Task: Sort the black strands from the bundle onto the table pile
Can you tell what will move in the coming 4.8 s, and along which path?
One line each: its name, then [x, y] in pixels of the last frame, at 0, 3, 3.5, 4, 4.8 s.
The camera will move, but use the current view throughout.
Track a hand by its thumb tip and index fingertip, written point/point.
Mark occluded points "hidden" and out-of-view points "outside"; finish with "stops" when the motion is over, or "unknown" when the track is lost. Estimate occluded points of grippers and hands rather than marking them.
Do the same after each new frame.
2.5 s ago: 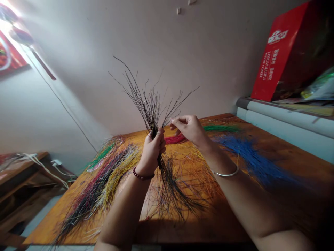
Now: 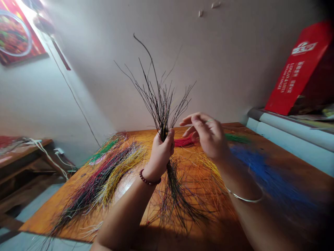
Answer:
large bundle of black strands: [163, 131] hidden [96, 124] [158, 127] [182, 128]
right hand: [193, 116]/[185, 123] [307, 131]/[326, 154] [252, 123]/[261, 128] [220, 118]/[215, 119] [201, 117]/[194, 121]

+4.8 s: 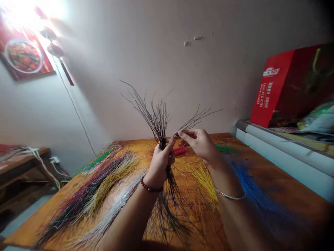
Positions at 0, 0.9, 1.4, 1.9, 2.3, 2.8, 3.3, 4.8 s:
left hand: [177, 139]/[173, 146] [170, 137]/[169, 149] [172, 138]/[171, 148] [168, 136]/[170, 148] [170, 138]/[170, 148] [166, 135]/[172, 142] [168, 137]/[168, 149] [173, 138]/[171, 149]
right hand: [177, 133]/[174, 135] [177, 130]/[178, 134] [177, 130]/[177, 132] [177, 129]/[178, 131] [173, 131]/[174, 133] [173, 131]/[173, 134] [169, 139]/[169, 136] [174, 136]/[171, 137]

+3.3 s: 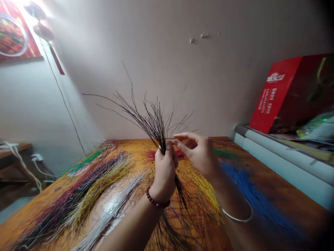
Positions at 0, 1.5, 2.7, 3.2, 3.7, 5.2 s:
large bundle of black strands: [162, 145] [165, 147] [150, 140] [164, 144] stops
left hand: [174, 139]/[171, 154] [179, 141]/[175, 153] [162, 132]/[163, 139] [179, 138]/[178, 145] [176, 136]/[173, 149] [175, 138]/[174, 147]

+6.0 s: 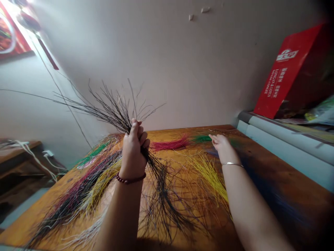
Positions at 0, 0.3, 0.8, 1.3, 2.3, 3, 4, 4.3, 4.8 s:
large bundle of black strands: [128, 129] [147, 132] [160, 132] [166, 134] [169, 132] [164, 133] [169, 133] stops
small bunch of black strands: hidden hidden hidden [193, 126] [200, 125] stops
left hand: [140, 120]/[141, 127] [160, 123]/[160, 129] [173, 127]/[170, 139] [180, 129]/[174, 142] [176, 129]/[177, 148] [174, 127]/[170, 140] [184, 132]/[175, 142] [181, 131]/[174, 143] [181, 131]/[174, 142]

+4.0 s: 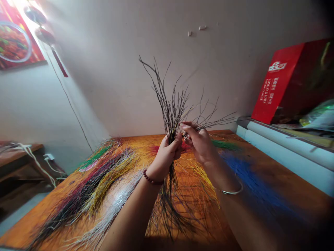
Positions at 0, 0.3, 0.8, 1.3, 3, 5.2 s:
small bunch of black strands: [198, 128] [199, 127] [197, 128] [199, 128] [190, 127] [163, 200]
left hand: [184, 134]/[176, 143] [183, 133]/[175, 144] [182, 133]/[175, 143] [182, 133]/[176, 143] [173, 131]/[173, 140] unknown
right hand: [180, 125]/[180, 125] [184, 124]/[185, 128] [180, 127]/[182, 126] [180, 128]/[180, 130] [177, 128]/[184, 139] [157, 192]/[171, 196]

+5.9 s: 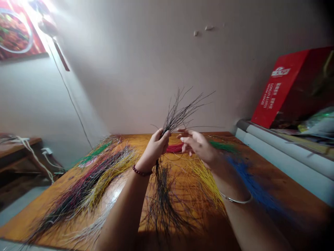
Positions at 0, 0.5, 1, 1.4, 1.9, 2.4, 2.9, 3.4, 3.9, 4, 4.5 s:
large bundle of black strands: [165, 131] [170, 133] [123, 123] [77, 134] [142, 128] [170, 136] [167, 135] [137, 127] [139, 127] [145, 128] [165, 135]
thin wisp of black strands: [187, 128] [195, 128] [222, 120] [163, 183] hidden hidden hidden hidden hidden hidden hidden
single yellow strand: hidden hidden hidden hidden hidden hidden [186, 133] [230, 117] [199, 160] hidden hidden
left hand: [173, 131]/[168, 136] [180, 131]/[173, 139] [132, 119]/[130, 129] [80, 123]/[87, 135] [152, 124]/[148, 130] [185, 135]/[176, 141] [180, 131]/[176, 137] [148, 120]/[146, 127] [152, 121]/[148, 129] [158, 123]/[154, 130] [180, 132]/[172, 140]
right hand: [181, 138]/[177, 132] [182, 130]/[180, 134] [213, 118]/[211, 123] [163, 184]/[167, 188] [187, 137]/[185, 139] [182, 136]/[179, 135] [186, 131]/[185, 135] [230, 116]/[227, 120] [197, 159]/[203, 157] [199, 148]/[202, 149] [197, 131]/[192, 129]

